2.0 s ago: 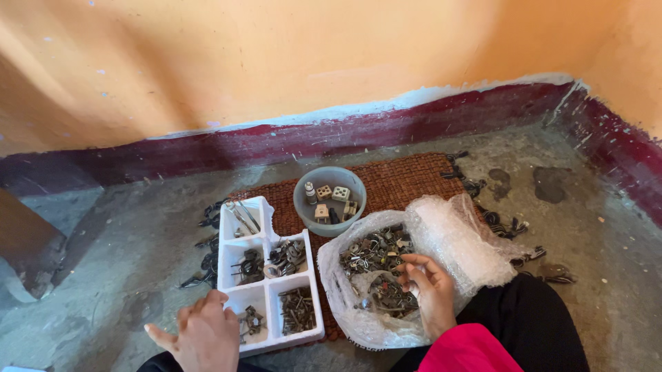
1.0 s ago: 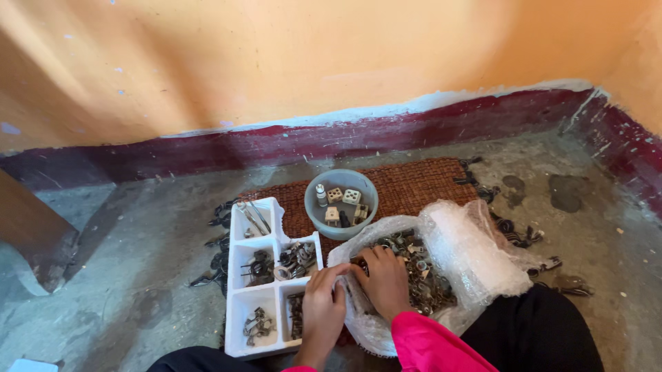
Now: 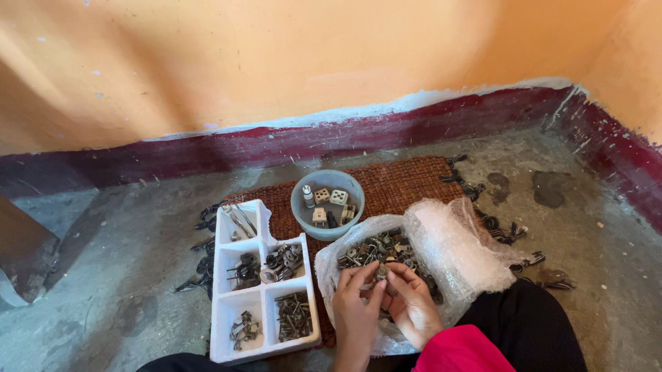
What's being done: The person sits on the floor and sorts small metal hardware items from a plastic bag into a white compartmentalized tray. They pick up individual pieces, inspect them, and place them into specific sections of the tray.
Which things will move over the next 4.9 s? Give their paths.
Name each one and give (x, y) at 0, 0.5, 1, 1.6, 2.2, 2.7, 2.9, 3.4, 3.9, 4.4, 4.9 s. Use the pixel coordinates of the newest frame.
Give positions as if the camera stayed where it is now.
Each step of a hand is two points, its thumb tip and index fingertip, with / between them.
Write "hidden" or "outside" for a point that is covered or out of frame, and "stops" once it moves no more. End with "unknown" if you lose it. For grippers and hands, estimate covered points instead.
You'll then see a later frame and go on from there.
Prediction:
small metal fitting with a hole: (381, 272) (379, 260) (369, 253) (219, 255) hidden hidden hidden hidden hidden hidden hidden
left hand: (383, 282)/(377, 262) (379, 272)/(373, 253) (364, 267)/(371, 262) (228, 263)/(216, 258) (291, 265)/(283, 249) (303, 260)/(325, 247) (300, 261)/(323, 246) (297, 262)/(321, 246) (293, 262)/(318, 244) (292, 262)/(318, 244) (348, 280)/(347, 254)
right hand: (394, 273)/(389, 267) (397, 273)/(393, 264) (397, 273)/(392, 264) (396, 274)/(392, 265) (395, 271)/(393, 263) (370, 293)/(374, 255) (376, 316)/(357, 281) (408, 277)/(398, 265) (370, 297)/(357, 276) (382, 283)/(377, 277) (366, 288)/(367, 277)

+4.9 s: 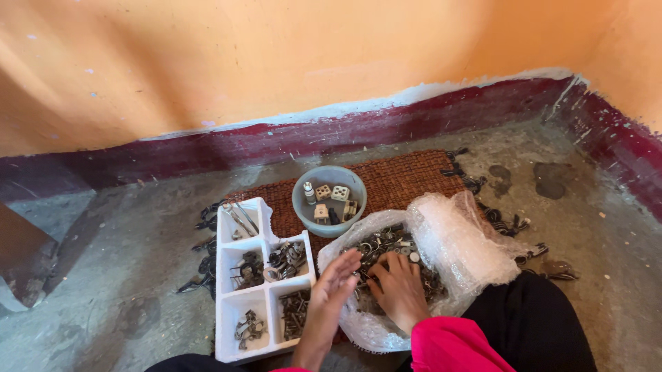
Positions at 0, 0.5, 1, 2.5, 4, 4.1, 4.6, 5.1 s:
thin reddish metal piece: hidden (365, 276) (365, 270) (311, 253) hidden hidden hidden hidden
left hand: (354, 277)/(352, 250) (364, 283)/(362, 268) (358, 272)/(356, 258) (304, 257)/(303, 244) (315, 264)/(323, 246) (315, 265)/(323, 245) (365, 290)/(358, 257) (368, 290)/(365, 268)
right hand: (371, 284)/(372, 274) (373, 284)/(370, 277) (384, 273)/(378, 271) (389, 268)/(382, 268) (377, 281)/(374, 266) (371, 277)/(370, 261) (379, 274)/(372, 264) (383, 275)/(371, 274)

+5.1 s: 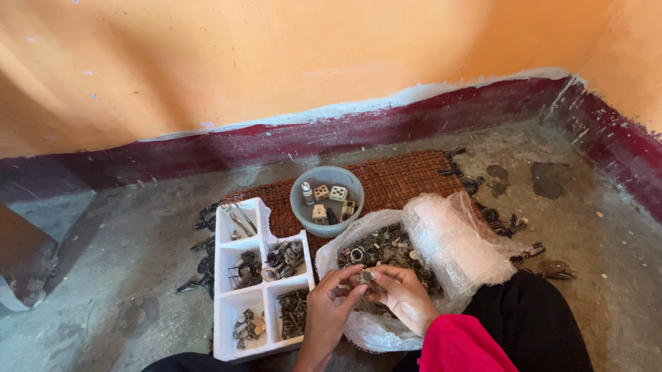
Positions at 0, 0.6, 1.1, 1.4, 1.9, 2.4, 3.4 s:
small rounded metal clip: (366, 277) (373, 249) (375, 246) (341, 252) hidden hidden hidden
left hand: (364, 289)/(362, 267) (366, 265)/(363, 243) (368, 256)/(378, 254) (338, 263)/(332, 246) (245, 271)/(235, 256) (334, 280)/(336, 256) (331, 279)/(335, 258)
right hand: (380, 274)/(368, 273) (385, 268)/(370, 264) (390, 268)/(376, 264) (386, 268)/(371, 264) (386, 265)/(376, 261) (366, 289)/(360, 268) (340, 268)/(351, 244)

